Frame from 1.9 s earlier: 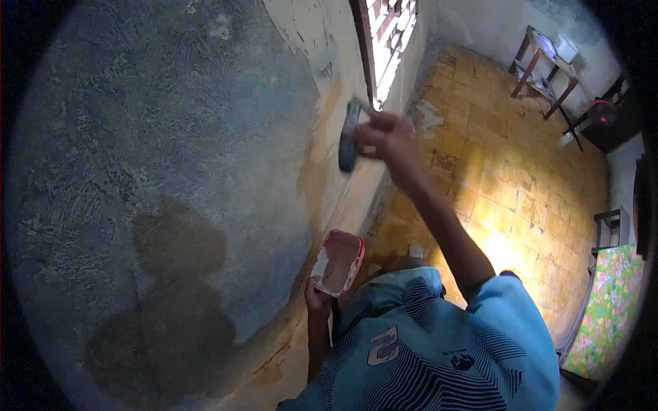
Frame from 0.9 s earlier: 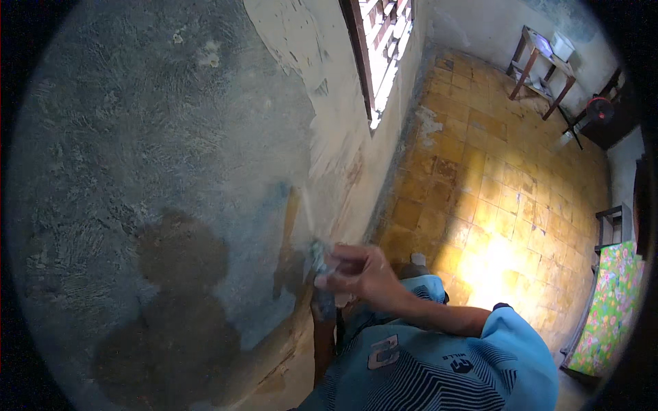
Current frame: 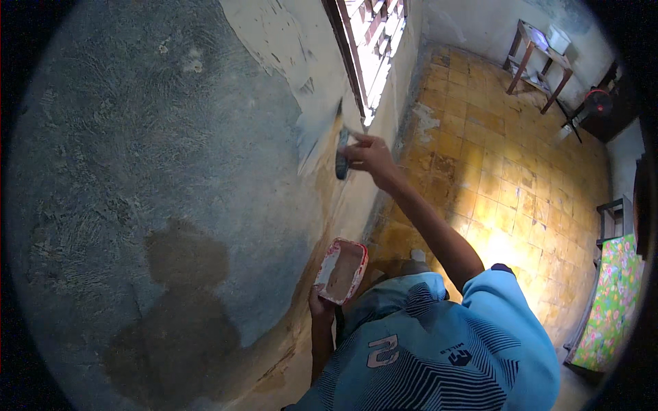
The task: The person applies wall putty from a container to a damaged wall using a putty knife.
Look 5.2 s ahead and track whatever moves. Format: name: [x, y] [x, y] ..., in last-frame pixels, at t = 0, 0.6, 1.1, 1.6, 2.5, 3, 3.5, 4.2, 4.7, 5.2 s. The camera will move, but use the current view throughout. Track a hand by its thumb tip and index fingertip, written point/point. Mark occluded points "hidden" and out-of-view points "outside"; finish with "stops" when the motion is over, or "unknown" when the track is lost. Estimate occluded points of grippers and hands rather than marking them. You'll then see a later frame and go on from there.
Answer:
putty knife with green handle: [343, 134] [320, 173] [338, 238] [429, 172] [436, 168] [438, 186] [433, 182] [378, 150] [345, 213] [342, 188]
red rectangular putty container: [341, 271] [348, 267] [360, 237] [386, 208] [398, 199] [407, 192] [408, 188] [359, 268] [324, 296] [324, 298]
left hand: [317, 285]/[323, 282] [323, 282]/[330, 274] [336, 281]/[344, 273] [368, 246]/[370, 239] [396, 221]/[379, 222] [423, 220]/[391, 213] [414, 208]/[392, 207] [358, 294]/[354, 284] [320, 319]/[313, 308] [319, 321]/[313, 309]
right hand: [342, 156]/[339, 152] [318, 201]/[317, 201] [366, 266]/[348, 257] [459, 177]/[434, 170] [449, 153]/[448, 154] [449, 173]/[435, 174] [439, 169]/[428, 172] [382, 161]/[381, 151] [345, 228]/[347, 219] [337, 205]/[342, 192]

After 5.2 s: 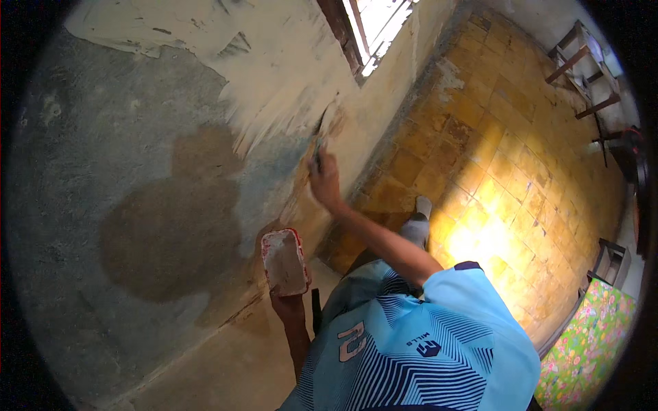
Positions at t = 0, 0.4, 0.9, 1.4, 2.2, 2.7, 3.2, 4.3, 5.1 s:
putty knife with green handle: [321, 146] [338, 115] [345, 115] [344, 130] [344, 104] [367, 95] [370, 88] [337, 108] [298, 177]
red rectangular putty container: [285, 262] [287, 262] [277, 268] [272, 268] [271, 269] [270, 270] hidden [272, 271] [274, 270]
left hand: [274, 287]/[273, 270] [274, 286]/[271, 269] [270, 292]/[269, 274] [263, 295]/[261, 278] stops
right hand: [311, 165]/[319, 151] [324, 137]/[331, 127] [332, 138]/[337, 129] [333, 152]/[341, 143] [336, 123]/[341, 114] [362, 110]/[360, 101] [389, 97]/[375, 91] [329, 117]/[329, 121] [301, 197]/[307, 188]

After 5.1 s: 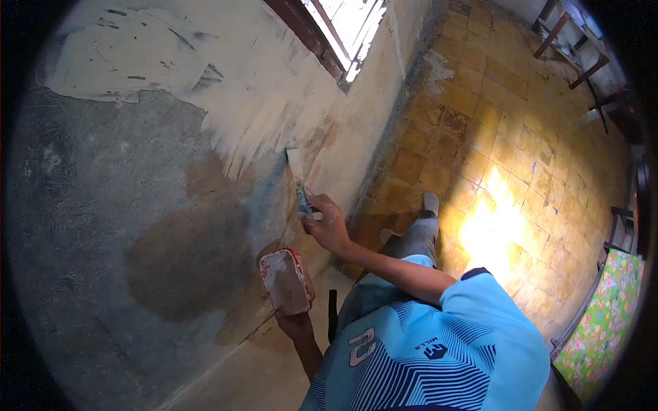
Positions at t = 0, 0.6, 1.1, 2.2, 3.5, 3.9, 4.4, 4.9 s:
putty knife with green handle: [300, 188] [354, 104] [349, 77] [336, 153] [330, 124] [322, 148] [327, 155] [319, 192]
right hand: [305, 207]/[310, 198] [355, 116]/[354, 105] [372, 85]/[354, 77] [326, 171]/[327, 168] [321, 147]/[324, 149] [315, 169]/[317, 170] [323, 174]/[324, 175] [322, 216]/[325, 213]

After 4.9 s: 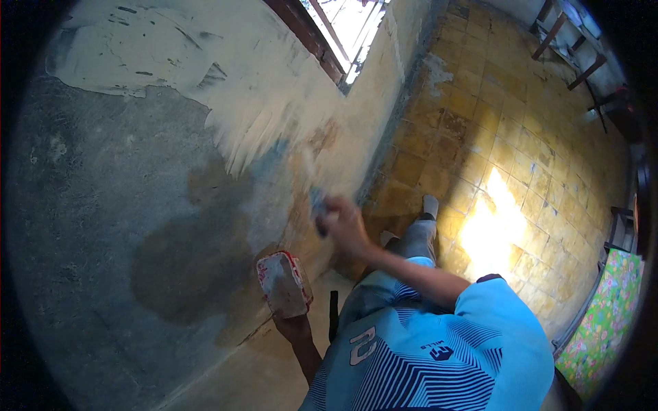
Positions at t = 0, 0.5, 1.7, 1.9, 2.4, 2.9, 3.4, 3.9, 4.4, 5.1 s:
putty knife with green handle: [316, 192] [312, 177] [312, 179] [340, 148] [356, 94] [361, 102] [297, 163] [301, 168] [330, 127] [415, 184]
red rectangular putty container: [284, 285] [288, 286] [287, 288] [287, 289] [289, 289] [288, 288] [287, 291] [286, 292] [288, 284] [332, 195]
right hand: [319, 215]/[322, 212] [317, 198]/[319, 200] [323, 176]/[328, 175] [337, 168]/[337, 168] [362, 101]/[356, 95] [372, 112]/[362, 105] [294, 179]/[300, 174] [301, 186]/[309, 183] [327, 147]/[329, 149] [450, 192]/[425, 183]

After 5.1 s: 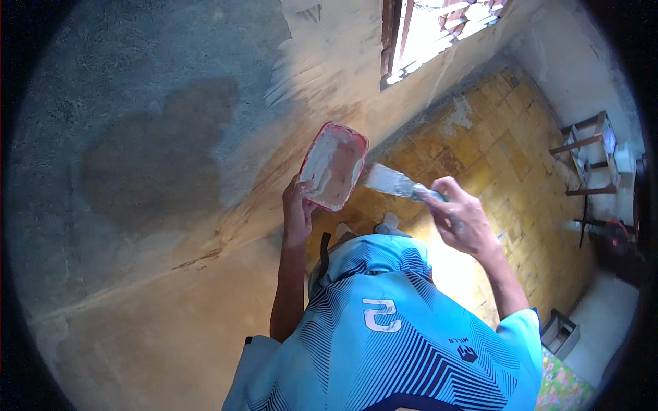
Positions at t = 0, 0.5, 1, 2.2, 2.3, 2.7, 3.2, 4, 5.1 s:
putty knife with green handle: [413, 190] [409, 178] [405, 166] [349, 104] [330, 112] [373, 94] [298, 149] [355, 106] [250, 186]
red rectangular putty container: [333, 165] [380, 154] [385, 167] [279, 222] [274, 223] [267, 222] [267, 226] [264, 229] [277, 230]
left hand: [306, 184]/[310, 170] [383, 163]/[351, 147] [386, 163]/[353, 152] [257, 231]/[260, 228] [252, 232]/[255, 229] [244, 231]/[249, 230] [245, 234]/[250, 234] [243, 238]/[246, 233] [245, 244]/[249, 238]
right hand: [438, 211]/[422, 194] [417, 162]/[415, 163] [400, 156]/[403, 147] [334, 121]/[341, 116] [311, 134]/[317, 131] [364, 106]/[367, 101] [291, 161]/[299, 158] [331, 120]/[337, 119] [244, 201]/[250, 195]

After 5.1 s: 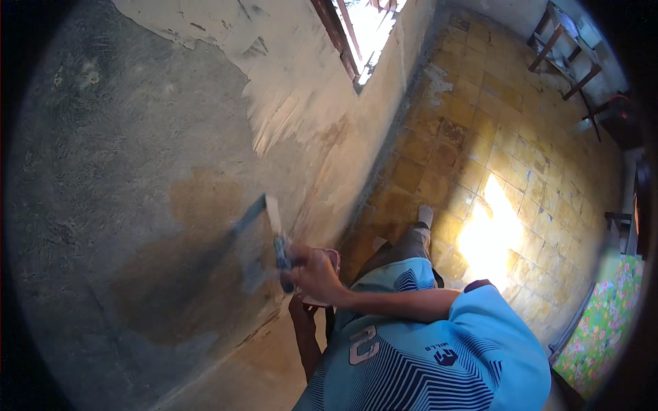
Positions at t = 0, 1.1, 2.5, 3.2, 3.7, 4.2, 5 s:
putty knife with green handle: [280, 241] [374, 82] [472, 134] [457, 97] [424, 86] [396, 78] [334, 129]
red rectangular putty container: [324, 271] [313, 275] [371, 146] [384, 142] [387, 152] [353, 203] [321, 241]
left hand: [299, 297]/[300, 290] [297, 292]/[301, 287] [343, 169]/[350, 165] [371, 159]/[352, 157] [397, 146]/[360, 148] [333, 220]/[339, 218] [300, 258]/[301, 253]
right hand: [280, 258]/[283, 250] [373, 93]/[371, 94] [501, 152]/[478, 132] [480, 99]/[463, 90] [417, 144]/[414, 136] [417, 76]/[403, 79] [332, 146]/[336, 129]

